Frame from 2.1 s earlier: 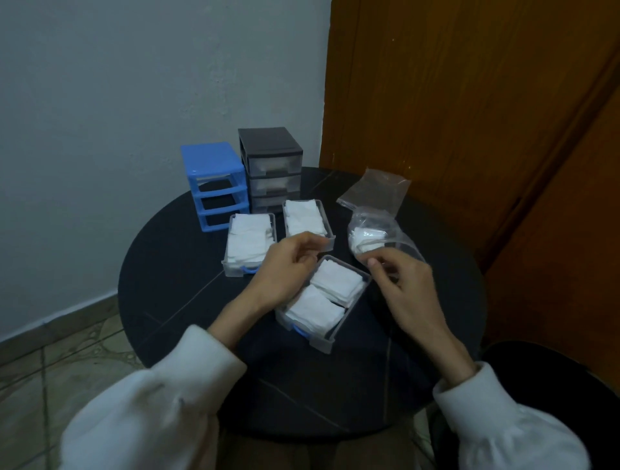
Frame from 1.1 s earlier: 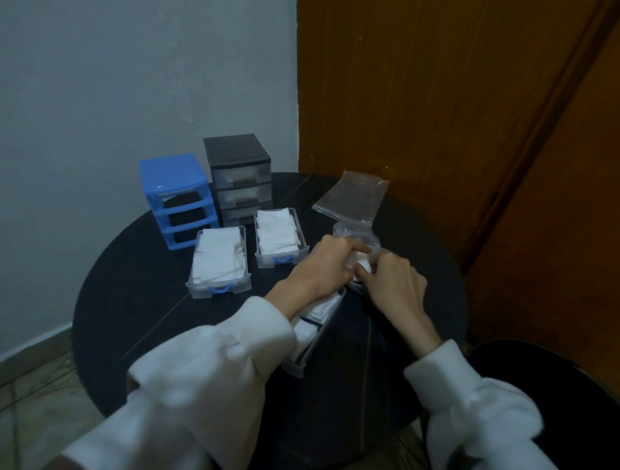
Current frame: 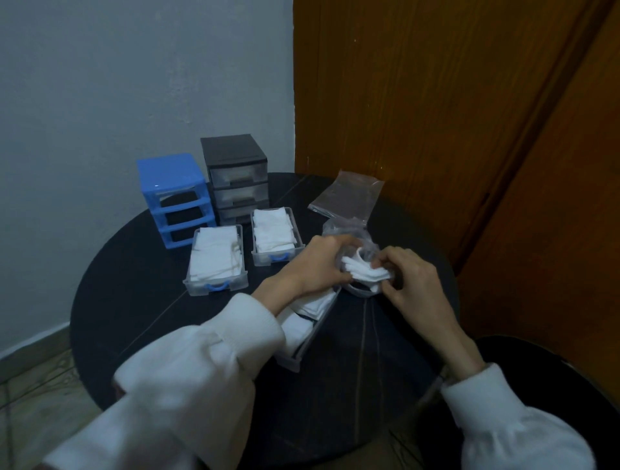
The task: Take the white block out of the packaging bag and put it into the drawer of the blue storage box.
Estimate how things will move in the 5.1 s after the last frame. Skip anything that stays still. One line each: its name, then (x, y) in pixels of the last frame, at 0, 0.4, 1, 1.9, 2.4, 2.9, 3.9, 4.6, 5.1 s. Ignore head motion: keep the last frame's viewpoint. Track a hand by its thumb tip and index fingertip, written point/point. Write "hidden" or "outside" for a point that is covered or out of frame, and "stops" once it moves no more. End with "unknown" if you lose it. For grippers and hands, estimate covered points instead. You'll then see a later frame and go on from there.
clear drawer with blue handle: (304, 326) (304, 326) (304, 326) (304, 326) (285, 324) (287, 324) (298, 319) stops
white square pad stack: (364, 268) (360, 273) (364, 276) (345, 260) (286, 314) (281, 320) (289, 325) stops
white square pad stack: hidden hidden hidden hidden (358, 281) (358, 281) (358, 281) (361, 271) (386, 266)
left hand: (351, 275)/(363, 240) (359, 277)/(370, 245) (357, 287)/(366, 248) (303, 265)/(321, 253) (270, 295)/(284, 274) (273, 294)/(286, 276) (307, 264)/(322, 244) (345, 266)/(359, 246) (340, 266)/(350, 244)
right hand: (378, 279)/(371, 266) (366, 271)/(362, 261) (369, 268)/(366, 264) (359, 253)/(359, 246) (291, 307)/(292, 303) (267, 321)/(257, 302) (372, 296)/(360, 270) (371, 284)/(362, 266) (392, 260)/(387, 251)

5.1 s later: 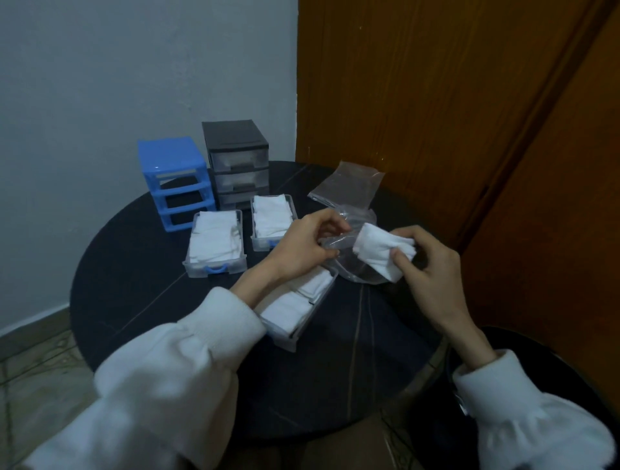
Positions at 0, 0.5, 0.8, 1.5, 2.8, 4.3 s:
white square pad stack: (384, 251) (294, 221) (249, 219) (234, 224) (242, 233) (269, 240)
clear plastic zip bag: (353, 244) (339, 244) (326, 244) stops
left hand: (338, 253)/(349, 231) (287, 235)/(289, 211) (257, 225)/(256, 212) (252, 233)/(243, 214) (239, 227)/(242, 219) (257, 240)/(256, 233)
right hand: (390, 247)/(385, 238) (313, 220)/(321, 208) (276, 222)/(269, 211) (255, 230)/(246, 224) (306, 258)/(298, 256) (298, 235)/(292, 234)

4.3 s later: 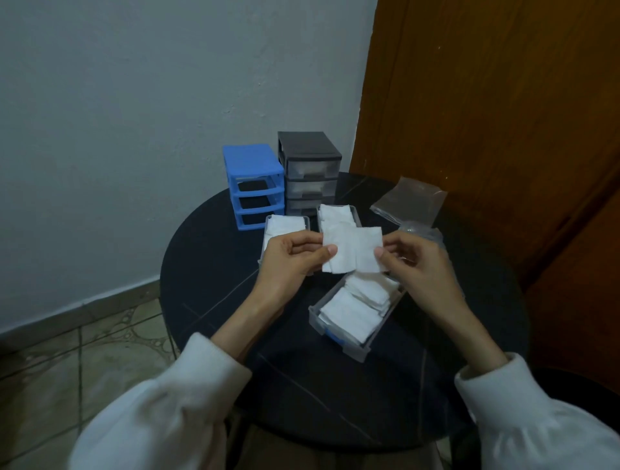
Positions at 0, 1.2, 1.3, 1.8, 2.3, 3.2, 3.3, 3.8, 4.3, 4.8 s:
clear drawer with blue handle: (356, 311) (356, 311) (356, 311) (356, 311) (359, 310) (350, 299) (350, 299) (357, 299) (358, 316) (353, 321)
white square pad stack: (353, 249) (358, 298) (357, 297) (355, 299) (357, 302) (348, 297) (349, 297) (354, 295) (358, 309) hidden
left hand: (334, 247)/(333, 241) (350, 291)/(348, 285) (349, 285)/(347, 281) (341, 298)/(341, 287) (368, 300)/(363, 271) (354, 302)/(349, 263) (356, 305)/(350, 266) (353, 293)/(353, 258) (325, 292)/(333, 298) (255, 261)/(272, 249)
right hand: (375, 247)/(371, 246) (377, 280)/(369, 275) (377, 280)/(369, 275) (375, 280)/(369, 276) (371, 288)/(350, 268) (362, 324)/(356, 271) (361, 322)/(355, 272) (360, 313)/(348, 276) (384, 305)/(382, 278) (334, 337)/(342, 269)

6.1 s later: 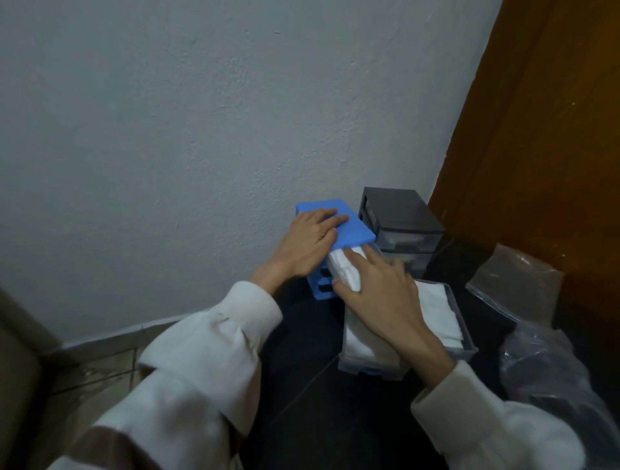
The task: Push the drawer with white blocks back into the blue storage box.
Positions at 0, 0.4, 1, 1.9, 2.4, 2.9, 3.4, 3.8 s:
clear drawer with blue handle: (353, 272) (359, 281) (356, 276) (345, 265) (341, 257) (354, 261) stops
clear drawer with blue handle: (370, 341) (370, 341) (370, 341) (370, 341) (370, 341) (358, 332) (368, 307) (359, 296)
right hand: (331, 275)/(344, 237) (347, 321)/(347, 249) (349, 297)/(344, 253) (358, 271)/(354, 259) (350, 257)/(360, 251) (331, 340)/(358, 297) (352, 322)/(367, 274) (341, 307)/(351, 271)

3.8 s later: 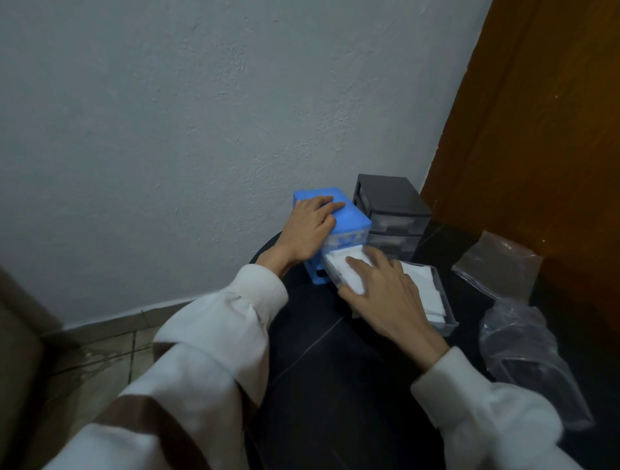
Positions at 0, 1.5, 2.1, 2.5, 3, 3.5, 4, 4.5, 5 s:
clear drawer with blue handle: (353, 272) (345, 263) (350, 258) stops
clear drawer with blue handle: (428, 296) (428, 296) (422, 292) (389, 299) (356, 296) (359, 299) (352, 293) (345, 285) (340, 280)
right hand: (336, 283)/(345, 250) (352, 277)/(351, 272) (377, 281)/(402, 251) (370, 309)/(380, 271) (343, 306)/(345, 272) (352, 323)/(356, 293) (355, 312)/(342, 285) (355, 302)/(347, 286) (349, 284)/(356, 278)

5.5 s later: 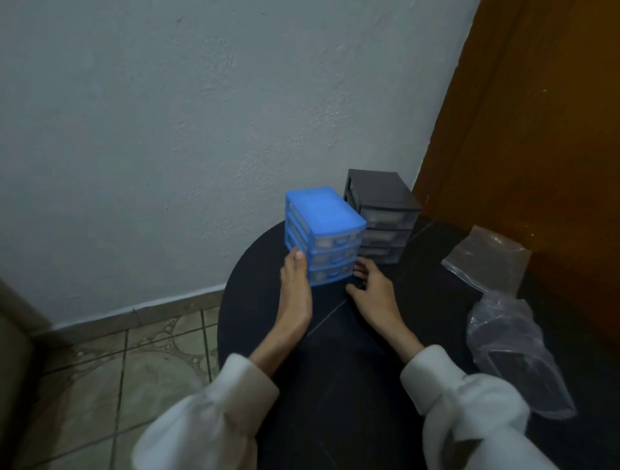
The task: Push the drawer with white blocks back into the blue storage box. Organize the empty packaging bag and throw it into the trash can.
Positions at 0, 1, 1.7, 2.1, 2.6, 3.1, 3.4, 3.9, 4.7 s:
clear plastic zip bag: (517, 351) (522, 357) (524, 291) (516, 272) (514, 272) (534, 280) (532, 299) (572, 273) (501, 288)
left hand: (300, 247)/(303, 243) (427, 286)/(433, 276) (478, 267)/(481, 264) (453, 252)/(444, 255) (444, 263)/(419, 264) (457, 259)/(467, 242) (446, 264)/(462, 230) (479, 258)/(480, 244) (477, 295)/(464, 264)
right hand: (347, 286)/(351, 256) (492, 292)/(494, 279) (530, 317)/(579, 283) (580, 304)/(581, 290) (552, 300)/(572, 269) (615, 286)/outside (594, 343)/(598, 289) (616, 308)/outside (515, 309)/(533, 332)

